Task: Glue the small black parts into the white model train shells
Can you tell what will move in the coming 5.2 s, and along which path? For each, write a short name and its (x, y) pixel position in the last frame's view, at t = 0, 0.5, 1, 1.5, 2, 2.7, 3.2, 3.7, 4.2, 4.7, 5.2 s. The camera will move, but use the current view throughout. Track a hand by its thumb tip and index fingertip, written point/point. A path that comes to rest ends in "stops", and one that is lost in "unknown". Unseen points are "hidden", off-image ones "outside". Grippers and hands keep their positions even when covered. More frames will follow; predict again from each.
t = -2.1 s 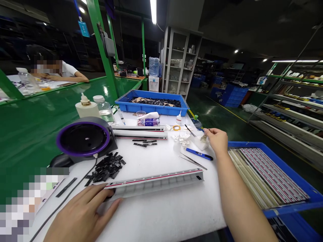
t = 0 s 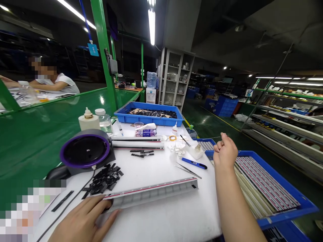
white model train shell with red stripe: (151, 193) (155, 196) (155, 196) (156, 195) (151, 195) (151, 193) (150, 192) (139, 194) (140, 194) (145, 190) (151, 188)
thin needle applicator: (213, 138) (136, 192) (105, 211) (106, 211) (206, 141) (198, 141) hidden hidden hidden hidden hidden
left hand: (116, 212)/(110, 204) (114, 213)/(108, 213) (114, 213)/(108, 214) (113, 214)/(110, 213) (114, 212)/(110, 208) unknown
right hand: (223, 133)/(222, 137) (148, 179)/(148, 184) (113, 202)/(115, 202) (112, 202)/(112, 203) (206, 138)/(204, 139) (200, 138)/(202, 140) (177, 167)/(174, 157) (165, 195)/(155, 183) (165, 195)/(154, 184) (184, 153)/(177, 158) (189, 147)/(183, 154)

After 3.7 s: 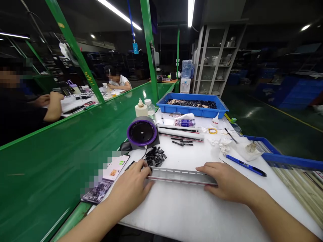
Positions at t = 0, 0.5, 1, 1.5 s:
white model train shell with red stripe: (182, 177) (182, 177) (187, 175) (193, 174)
left hand: (150, 179)/(149, 178) (151, 179)/(149, 179) (155, 180)/(155, 175) (169, 183)/(173, 174)
right hand: (208, 186)/(196, 171) (208, 186)/(196, 172) (237, 147)/(224, 152) (244, 141)/(232, 149)

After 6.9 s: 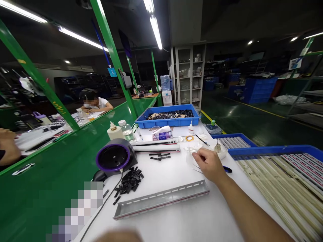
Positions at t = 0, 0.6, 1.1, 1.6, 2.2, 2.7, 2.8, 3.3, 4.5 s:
white model train shell with red stripe: (163, 199) (163, 199) (163, 199) (163, 199) (163, 199) (163, 199) (163, 199) (163, 199) (138, 211)
small flat black plastic part: hidden (156, 156) (188, 158) (196, 166) (193, 166) (178, 160) (183, 156) (194, 170) (185, 170)
left hand: (144, 210)/(143, 204) (155, 160)/(156, 161) (186, 162)/(189, 162) (192, 169)/(194, 171) (193, 168)/(192, 172) (174, 153)/(173, 151) (176, 154)/(174, 156) (188, 166)/(185, 163) (151, 208)/(154, 193)
right hand: (195, 152)/(204, 162) (193, 156)/(196, 161) (194, 156)/(192, 157) (193, 159)/(196, 165) (195, 156)/(195, 162) (185, 161)/(185, 165) (183, 164)/(184, 163) (192, 165)/(192, 169) (189, 169)/(184, 172)

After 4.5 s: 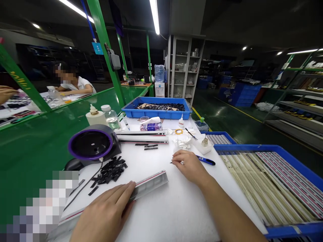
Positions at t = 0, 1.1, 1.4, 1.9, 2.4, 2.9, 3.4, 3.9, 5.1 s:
white model train shell with red stripe: (115, 203) (113, 205) (112, 200) (111, 193) (122, 186) (116, 189) stops
small translucent glue bottle: (177, 148) (177, 148) (177, 148) (177, 146) (181, 142) (196, 140) (181, 155) stops
left hand: (132, 200)/(136, 185) (151, 182)/(163, 172) (150, 181)/(160, 175) (155, 171)/(165, 171) (161, 170)/(169, 168) (154, 177)/(163, 172) (157, 172)/(162, 171) stops
right hand: (175, 161)/(170, 164) (177, 165)/(173, 167) (183, 154)/(178, 153) (176, 151)/(177, 144) (179, 141)/(178, 133) (197, 139)/(194, 140) (173, 152)/(173, 159) (171, 153)/(171, 161) (171, 152)/(173, 162)

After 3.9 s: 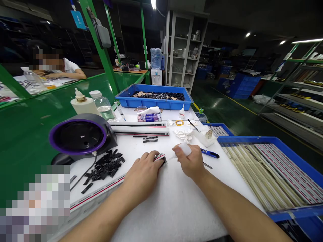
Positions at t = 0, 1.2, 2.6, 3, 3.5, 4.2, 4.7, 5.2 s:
thin needle applicator: hidden hidden hidden hidden hidden (216, 124) (211, 127) (202, 131)
small translucent glue bottle: (183, 150) (183, 149) (187, 147) (201, 130) (180, 139) (177, 142) stops
right hand: (175, 147)/(174, 155) (175, 146)/(176, 156) (182, 141)/(179, 149) (203, 127)/(197, 130) (179, 142)/(178, 137) (217, 123)/(218, 122) (215, 125)/(215, 128) (212, 124)/(213, 128)

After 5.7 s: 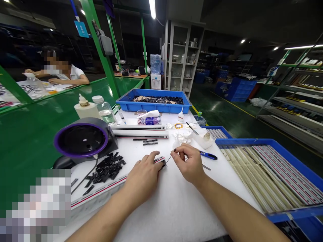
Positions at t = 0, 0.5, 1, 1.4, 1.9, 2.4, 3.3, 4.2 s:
white model train shell with red stripe: (115, 188) (115, 187) (115, 187) (114, 187) (112, 186) (110, 187) (131, 192) (161, 193)
thin needle applicator: (169, 159) (168, 158) (219, 127) (210, 130) hidden hidden hidden hidden
small flat black plastic part: (175, 153) (175, 153) (175, 153) (175, 153) (175, 154) (174, 154) (194, 133) (192, 133)
left hand: (157, 169)/(163, 166) (157, 169)/(163, 166) (158, 167)/(163, 166) (157, 166)/(164, 165) (158, 163)/(164, 162) (157, 163)/(164, 161) (177, 180)/(182, 173) (98, 229)/(108, 199)
right hand: (173, 153)/(175, 157) (173, 153)/(174, 157) (226, 123)/(225, 126) (212, 129)/(213, 128) (179, 156)/(173, 154) (177, 155)/(174, 155) (197, 134)/(194, 133) (195, 134)/(193, 135)

